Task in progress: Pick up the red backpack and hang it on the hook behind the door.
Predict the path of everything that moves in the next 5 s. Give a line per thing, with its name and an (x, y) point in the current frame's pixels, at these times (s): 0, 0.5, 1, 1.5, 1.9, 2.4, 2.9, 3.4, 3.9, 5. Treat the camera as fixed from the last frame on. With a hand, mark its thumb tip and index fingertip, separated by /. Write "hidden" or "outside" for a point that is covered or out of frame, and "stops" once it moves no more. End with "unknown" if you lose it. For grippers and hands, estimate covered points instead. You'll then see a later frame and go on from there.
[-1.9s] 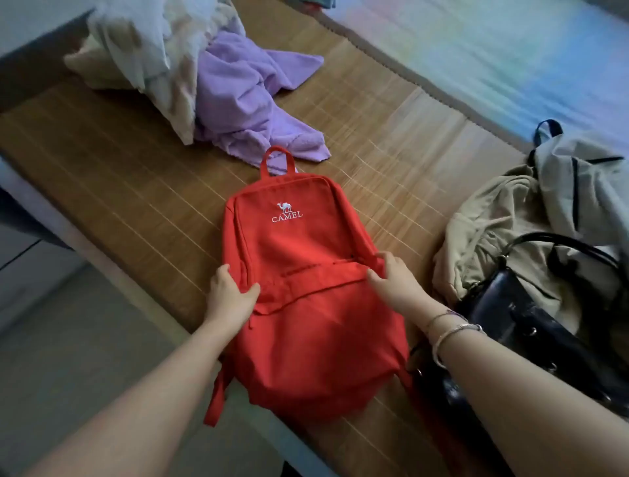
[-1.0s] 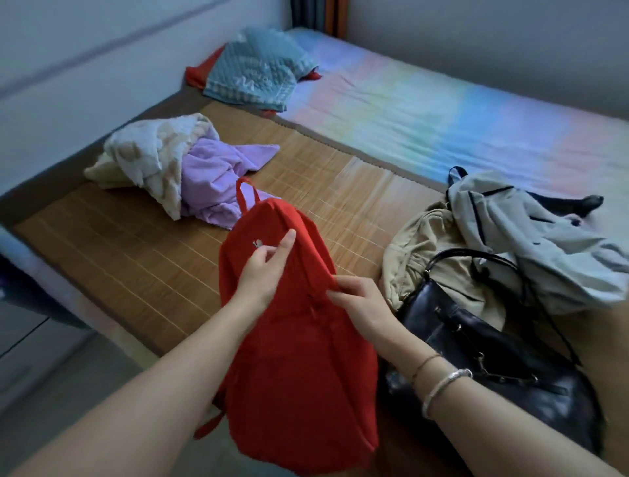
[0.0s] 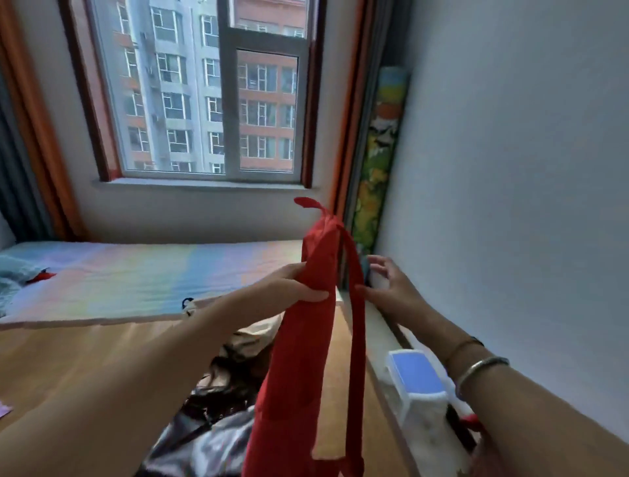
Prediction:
red backpack: (298, 369) outside hidden hidden hidden hidden hidden hidden hidden hidden
left hand: (322, 298)/(332, 287) (543, 408)/(546, 408) unknown
right hand: (354, 289)/(363, 261) outside unknown

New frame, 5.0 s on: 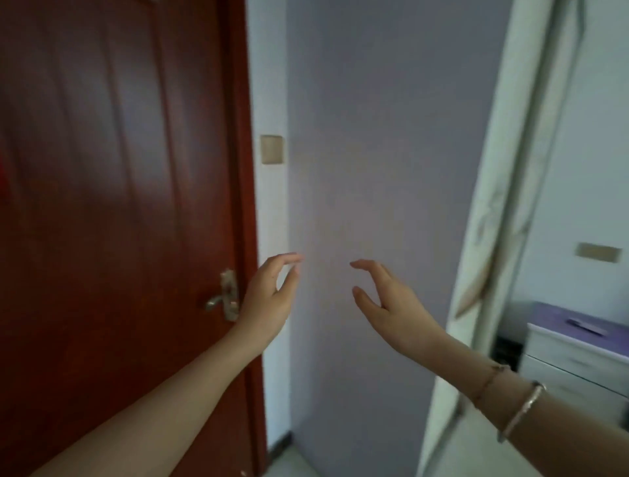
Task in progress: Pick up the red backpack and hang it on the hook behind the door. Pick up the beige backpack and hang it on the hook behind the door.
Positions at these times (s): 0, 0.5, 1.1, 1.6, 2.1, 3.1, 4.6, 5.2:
left hand: (298, 266)/(307, 256) (598, 347)/(608, 346) outside outside outside outside unknown
right hand: (353, 285)/(350, 260) outside outside unknown

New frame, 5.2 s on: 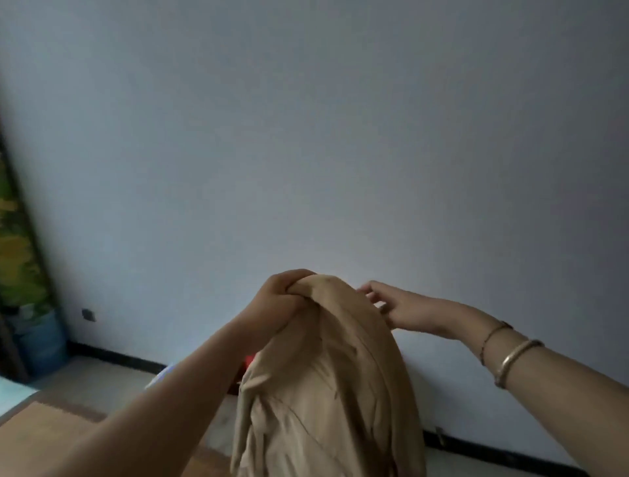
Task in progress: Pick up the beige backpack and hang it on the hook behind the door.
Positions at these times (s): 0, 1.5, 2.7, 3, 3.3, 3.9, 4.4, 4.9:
beige backpack: (329, 388) outside outside outside outside outside outside outside
left hand: (303, 304)/(329, 289) outside outside outside outside outside outside outside
right hand: (372, 320)/(350, 299) outside outside outside outside outside outside outside

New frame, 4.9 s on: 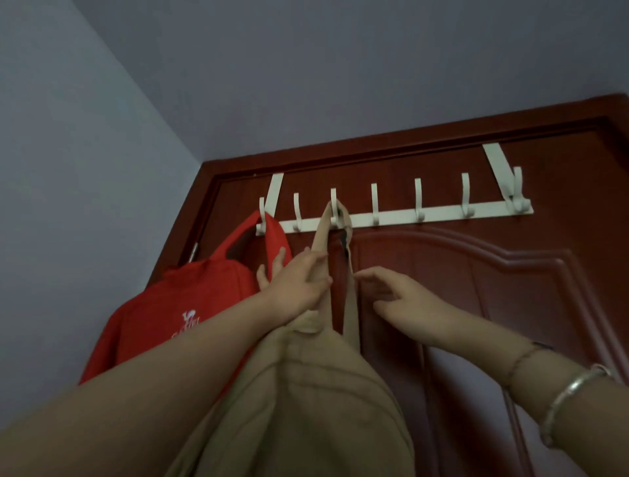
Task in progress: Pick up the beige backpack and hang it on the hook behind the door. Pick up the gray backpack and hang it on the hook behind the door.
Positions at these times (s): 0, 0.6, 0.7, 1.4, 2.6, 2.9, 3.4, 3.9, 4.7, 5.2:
left hand: (330, 273)/(330, 249) outside outside unknown
right hand: (379, 308)/(346, 280) outside unknown

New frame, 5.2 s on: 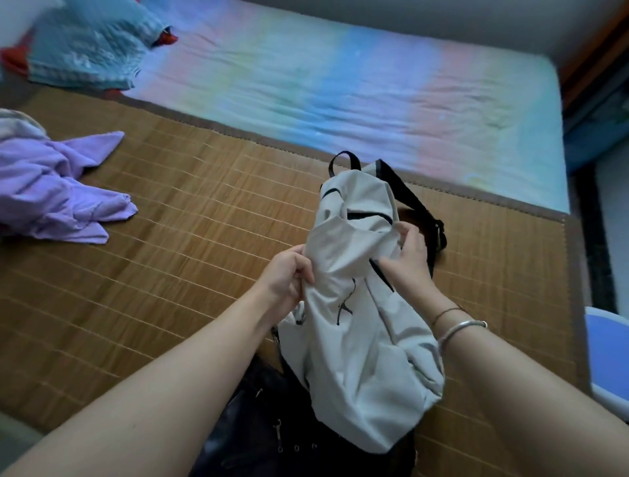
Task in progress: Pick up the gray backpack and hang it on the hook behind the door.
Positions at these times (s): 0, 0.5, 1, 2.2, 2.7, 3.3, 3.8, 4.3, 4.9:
gray backpack with black trim: (359, 310) (342, 315) (418, 366) hidden hidden hidden hidden hidden hidden
left hand: (308, 287)/(324, 262) (319, 246)/(315, 267) (510, 207)/(515, 215) unknown
right hand: (379, 257)/(391, 227) (441, 250)/(444, 240) (592, 415)/(616, 357) unknown

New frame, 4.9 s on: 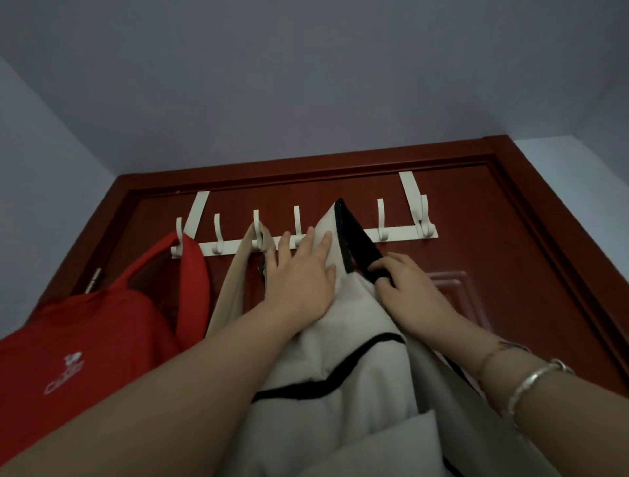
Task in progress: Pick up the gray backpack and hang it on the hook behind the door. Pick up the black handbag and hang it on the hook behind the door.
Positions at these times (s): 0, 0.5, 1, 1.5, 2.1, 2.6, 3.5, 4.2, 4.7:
gray backpack with black trim: (349, 393) outside hidden hidden hidden hidden hidden hidden hidden
left hand: (334, 260)/(328, 225) (382, 307)/(370, 263) unknown
right hand: (378, 276)/(366, 264) (497, 361)/(461, 317) unknown

